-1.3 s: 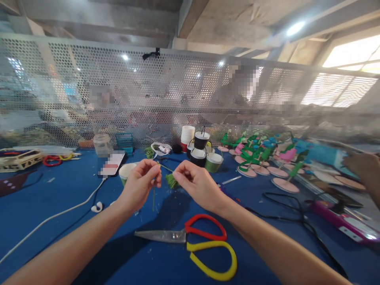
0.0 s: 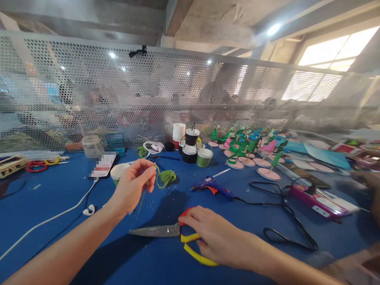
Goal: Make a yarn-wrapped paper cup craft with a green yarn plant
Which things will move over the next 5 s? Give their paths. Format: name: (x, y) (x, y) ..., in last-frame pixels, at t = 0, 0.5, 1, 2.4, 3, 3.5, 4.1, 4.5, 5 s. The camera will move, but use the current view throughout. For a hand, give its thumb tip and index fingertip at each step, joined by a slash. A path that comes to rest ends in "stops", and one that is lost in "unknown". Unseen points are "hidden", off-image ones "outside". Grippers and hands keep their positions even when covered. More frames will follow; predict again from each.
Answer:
scissors with red and yellow handles: (180, 231) (196, 224) (176, 210) (181, 203) (190, 227) stops
blue hot glue gun: (215, 187) (215, 187) (215, 187) (215, 187) (211, 183) (208, 163) (198, 177) stops
thin stem with green yarn strand: (154, 165) (144, 158) (144, 161) (150, 166) (161, 174) (159, 173) (161, 172) stops
left hand: (158, 168)/(154, 169) (145, 162)/(144, 161) (145, 162)/(144, 162) (155, 166)/(152, 168) (164, 175)/(158, 176) stops
right hand: (199, 236)/(178, 221) (194, 239)/(182, 220) (185, 199)/(166, 215) (175, 216)/(177, 207) (218, 189)/(215, 189) (202, 174)/(205, 177) (190, 185)/(196, 197) (190, 185)/(198, 197) (190, 186)/(199, 198)

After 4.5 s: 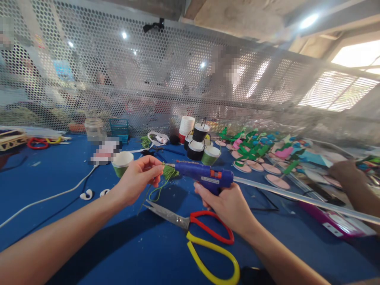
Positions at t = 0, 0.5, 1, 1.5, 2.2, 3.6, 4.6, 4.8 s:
blue hot glue gun: (209, 176) (208, 176) (224, 165) (222, 177) (225, 188) stops
thin stem with green yarn strand: (166, 165) (166, 165) (162, 163) (166, 165) (168, 170) (169, 172) (169, 176) (171, 175)
left hand: (166, 167)/(160, 169) (166, 168)/(161, 169) (164, 165)/(159, 167) (166, 166)/(161, 168) (169, 172)/(163, 173) (171, 173)/(166, 176) (172, 177)/(163, 176) (173, 177)/(165, 182)
right hand: (196, 183)/(203, 197) (196, 184)/(204, 198) (210, 176)/(213, 181) (219, 180)/(229, 187) (198, 150)/(190, 168) (178, 162)/(164, 171) (176, 165)/(165, 174) (175, 165)/(166, 174)

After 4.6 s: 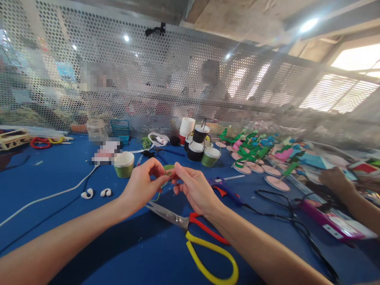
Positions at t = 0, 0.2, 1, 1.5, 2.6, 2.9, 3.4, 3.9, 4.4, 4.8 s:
thin stem with green yarn strand: (169, 176) (171, 175) (170, 172) (169, 173) (169, 170) (167, 168) (164, 168) (165, 170) (170, 174) (168, 172)
left hand: (172, 176)/(163, 175) (173, 177)/(165, 181) (171, 172)/(168, 179) (170, 173)/(166, 178) (168, 172)/(167, 178) (163, 169)/(164, 174) (159, 167)/(161, 171) (160, 168)/(160, 175) (172, 175)/(169, 185) (169, 173)/(167, 179)
right hand: (176, 164)/(165, 174) (175, 164)/(166, 174) (184, 158)/(167, 168) (179, 162)/(166, 168) (172, 170)/(167, 164) (176, 165)/(166, 163) (175, 165)/(168, 165) (174, 166)/(166, 168) (172, 172)/(172, 177) (170, 172)/(165, 168)

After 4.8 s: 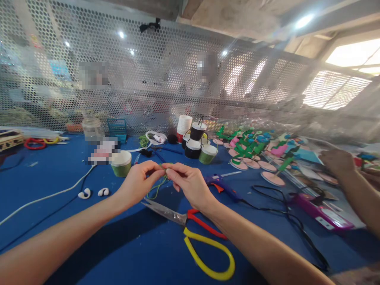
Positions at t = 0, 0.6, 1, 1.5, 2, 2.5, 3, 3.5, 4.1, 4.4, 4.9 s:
left hand: (165, 171)/(164, 177) (160, 168)/(160, 172) (161, 168)/(161, 172) (160, 168)/(162, 171) (163, 173)/(161, 177) (162, 173)/(161, 176) (161, 172)/(160, 175) (160, 173)/(158, 174) (159, 171)/(157, 173) (157, 169)/(157, 172) (157, 168)/(155, 171)
right hand: (167, 171)/(161, 166) (177, 159)/(179, 174) (175, 161)/(178, 172) (170, 166)/(175, 176) (162, 167)/(171, 183) (169, 159)/(175, 185) (172, 159)/(174, 175) (171, 165)/(178, 173) (172, 163)/(178, 177) (185, 149)/(182, 169) (178, 156)/(183, 169)

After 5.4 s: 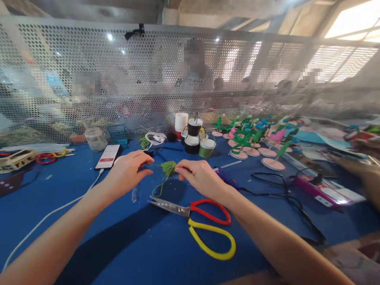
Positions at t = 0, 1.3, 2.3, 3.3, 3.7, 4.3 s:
thin stem with green yarn strand: (163, 166) (169, 174) (171, 176) (167, 175) (169, 180) (155, 167)
left hand: (153, 169)/(154, 164) (167, 184)/(163, 182) (176, 194)/(171, 192) (169, 183)/(164, 185) (171, 183)/(168, 188) (157, 165)/(157, 169)
right hand: (176, 169)/(175, 176) (173, 169)/(173, 164) (176, 167)/(177, 171) (170, 175)/(174, 167) (172, 174)/(171, 178) (177, 163)/(174, 165)

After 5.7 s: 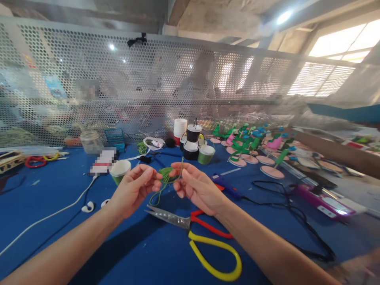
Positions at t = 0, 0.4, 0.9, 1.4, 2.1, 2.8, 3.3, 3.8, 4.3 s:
thin stem with green yarn strand: (176, 177) (181, 183) (183, 183) (176, 185) (172, 188) (171, 186) (171, 188) (171, 187) (178, 169)
left hand: (156, 170)/(155, 175) (159, 174)/(159, 181) (161, 176)/(159, 181) (159, 172)/(154, 178) (155, 170)/(151, 175) (160, 175)/(157, 180) (159, 173)/(160, 179) (157, 171)/(160, 174) (129, 173)/(125, 154)
right hand: (180, 172)/(175, 172) (166, 185)/(172, 192) (166, 187)/(172, 195) (185, 166)/(185, 174) (180, 173)/(178, 181) (176, 178)/(178, 180) (183, 168)/(182, 175) (182, 170)/(182, 175) (195, 157)/(195, 159)

